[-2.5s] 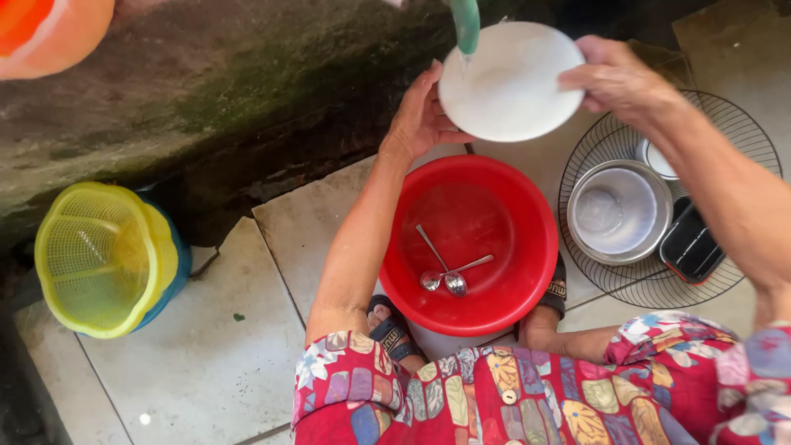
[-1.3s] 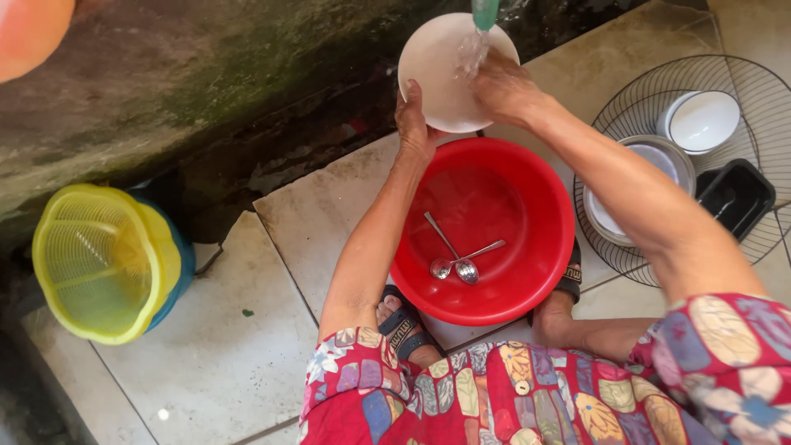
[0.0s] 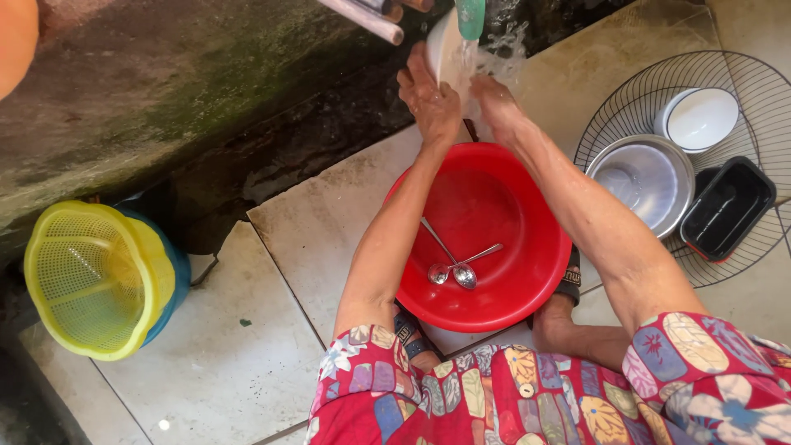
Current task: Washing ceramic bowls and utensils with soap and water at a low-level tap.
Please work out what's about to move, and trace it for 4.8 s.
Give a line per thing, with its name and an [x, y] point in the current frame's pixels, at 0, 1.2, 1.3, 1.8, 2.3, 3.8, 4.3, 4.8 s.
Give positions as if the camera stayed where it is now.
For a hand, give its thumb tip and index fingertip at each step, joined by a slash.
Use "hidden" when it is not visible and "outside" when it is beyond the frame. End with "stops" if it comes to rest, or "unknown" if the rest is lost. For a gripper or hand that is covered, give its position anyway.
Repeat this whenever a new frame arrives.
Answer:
plain white ceramic bowl: [450, 56] [482, 66] [491, 70] [483, 88] [468, 81] [475, 79] stops
left hand: [439, 93]/[422, 42] [423, 80]/[420, 69] [430, 73]/[426, 61] [442, 37]/[445, 16] [481, 74]/[467, 34] [443, 90]/[433, 75] [433, 88]/[448, 89] [431, 85]/[447, 84]
right hand: [475, 85]/[465, 83] [503, 70]/[496, 52] [531, 67]/[521, 54] [516, 87]/[507, 97] [513, 58]/[500, 49] [560, 15]/[555, 17] [455, 101]/[459, 66] [473, 95]/[467, 85]

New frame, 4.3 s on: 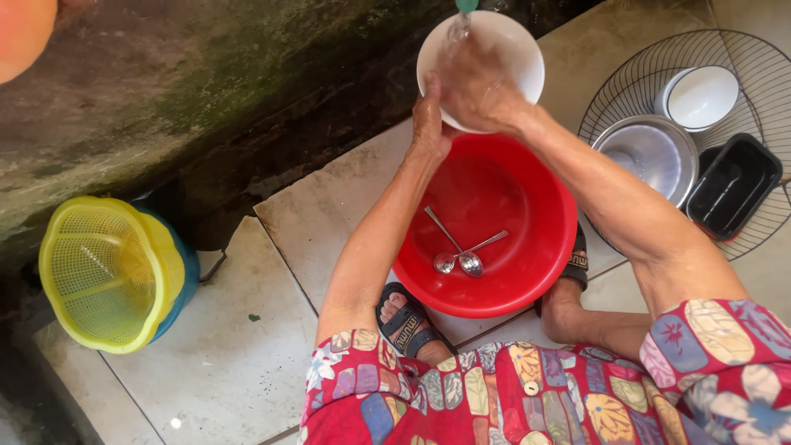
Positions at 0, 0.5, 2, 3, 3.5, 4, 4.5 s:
plain white ceramic bowl: [481, 70] [476, 68] [463, 65] [528, 153] [458, 223] [461, 234] [461, 234]
left hand: [429, 76]/[444, 77] [427, 73]/[443, 72] [425, 90]/[425, 91] [460, 36]/[460, 23] [466, 29]/[471, 16] [463, 31]/[465, 12] [459, 38]/[464, 20]
right hand: [452, 88]/[454, 52] [469, 82]/[463, 72] [496, 81]/[496, 68] [560, 118]/[559, 113] [485, 217]/[483, 197] unknown

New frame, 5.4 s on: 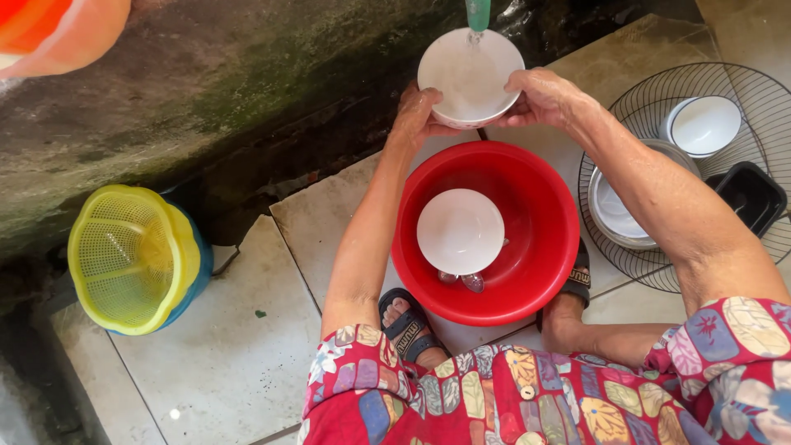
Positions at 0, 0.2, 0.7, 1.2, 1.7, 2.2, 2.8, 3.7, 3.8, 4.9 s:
white bowl with pink flowers: [471, 78] [457, 66] [455, 69] [454, 69] [460, 74] [466, 86] [488, 58] [461, 87] [455, 86] [454, 74]
left hand: [438, 95]/[438, 82] [430, 100]/[423, 76] [433, 105]/[420, 80] [431, 98]/[426, 82] [429, 59]/[430, 50] [446, 48]/[444, 25] [430, 64]/[438, 47] [436, 42]/[440, 39] [424, 49]/[429, 46] [403, 65]/[422, 66]
right hand: [510, 89]/[500, 95] [494, 82]/[487, 72] [496, 82]/[484, 68] [470, 106]/[470, 73] [465, 82]/[457, 71] [474, 98]/[461, 81] [534, 38]/[517, 31] [479, 49]/[468, 42] [464, 32]/[465, 32] [441, 83]/[463, 42]

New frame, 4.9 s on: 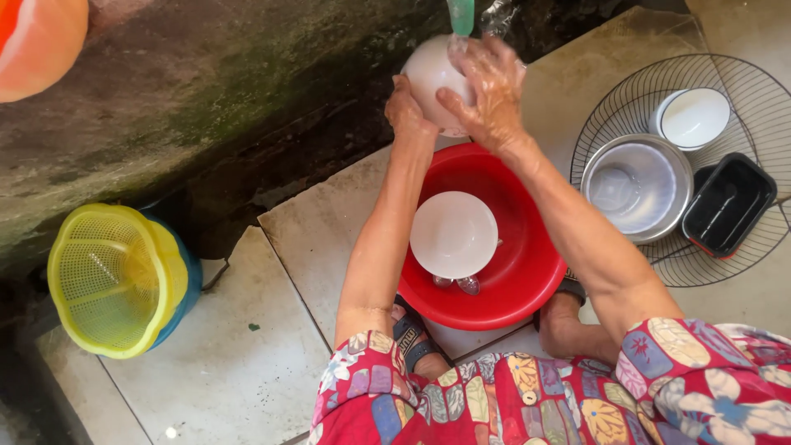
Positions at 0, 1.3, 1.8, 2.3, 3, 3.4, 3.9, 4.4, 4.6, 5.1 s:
white bowl with pink flowers: [445, 84] [449, 83] [464, 67] [458, 75] [481, 67] [470, 76] [460, 80] [458, 111] [464, 84] [483, 70]
left hand: [392, 78]/[411, 78] [409, 50]/[424, 55] [473, 60]/[463, 24] [406, 51]/[438, 49] [435, 67]/[444, 57] [425, 70]/[438, 66] [418, 69]/[426, 62] [422, 78]/[429, 84] [422, 73]/[429, 71] [437, 69]/[456, 78]
right hand: [434, 95]/[454, 52] [459, 100]/[451, 81] [488, 48]/[478, 34] [482, 110]/[473, 113] [455, 120]/[435, 80] [467, 139]/[435, 106] [504, 81]/[496, 75] [495, 97]/[468, 96] [487, 126]/[453, 111] [464, 125]/[440, 89]

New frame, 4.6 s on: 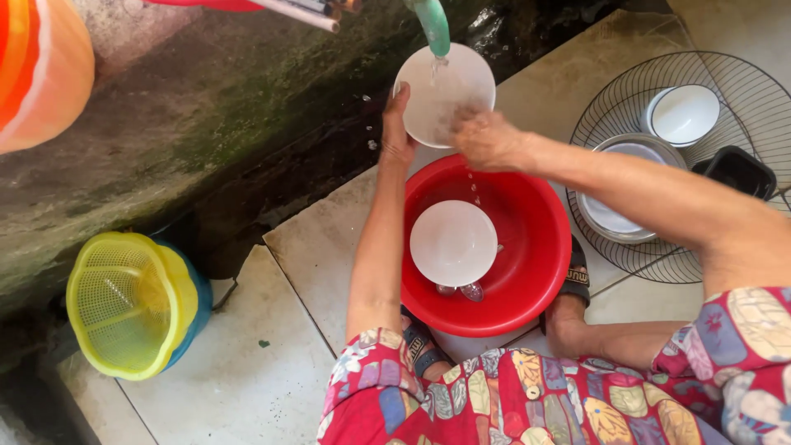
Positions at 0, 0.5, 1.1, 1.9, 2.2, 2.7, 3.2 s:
white bowl with pink flowers: [445, 95] [461, 81] [458, 79] [459, 91] [459, 92] [433, 76] [443, 76]
left hand: [404, 88]/[412, 84] [416, 84]/[436, 90] [417, 90]/[428, 77] [412, 91]/[420, 82] [411, 92]/[423, 86] [391, 85]/[397, 80] [377, 59]/[384, 43]
right hand: [470, 133]/[437, 122] [449, 134]/[421, 102] [444, 140]/[435, 126] [432, 114]/[435, 99] [423, 110]/[426, 106] [457, 110]/[456, 112] [467, 115]/[468, 115]

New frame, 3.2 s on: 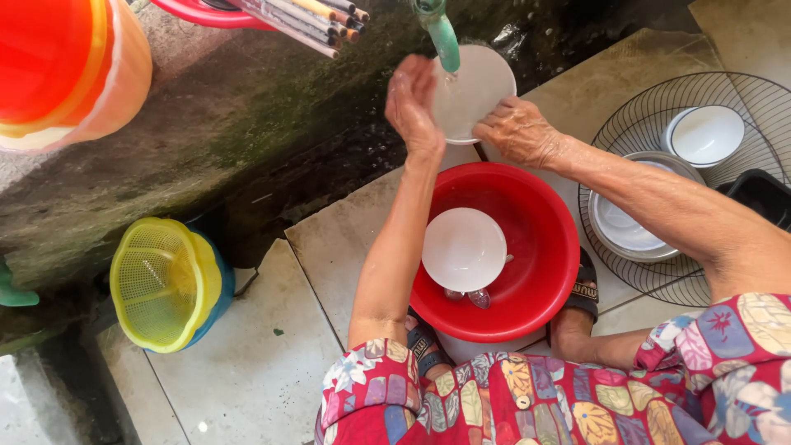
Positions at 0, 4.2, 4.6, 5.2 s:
left hand: [403, 75]/[412, 59] [482, 46]/[502, 32] [470, 44]/[490, 31] [407, 65]/[416, 51]

